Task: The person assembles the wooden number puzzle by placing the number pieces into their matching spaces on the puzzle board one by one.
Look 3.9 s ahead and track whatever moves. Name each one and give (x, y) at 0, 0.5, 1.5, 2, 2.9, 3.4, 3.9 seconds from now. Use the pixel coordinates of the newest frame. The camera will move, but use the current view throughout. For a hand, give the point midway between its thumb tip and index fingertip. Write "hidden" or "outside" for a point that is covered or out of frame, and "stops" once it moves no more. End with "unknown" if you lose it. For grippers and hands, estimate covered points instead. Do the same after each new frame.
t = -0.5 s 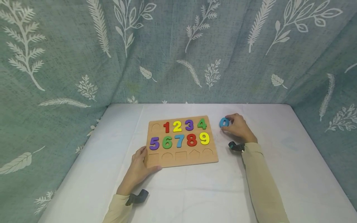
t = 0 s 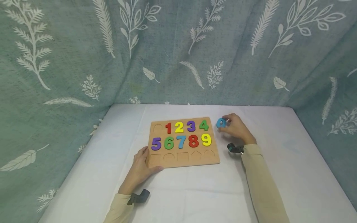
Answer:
blue wooden number 0 piece: (221, 123) (210, 121) (177, 120) (167, 123) (158, 128) (158, 129) hidden
right hand: (213, 123) (203, 121) (170, 120) (159, 122) (151, 128) (151, 130) unknown

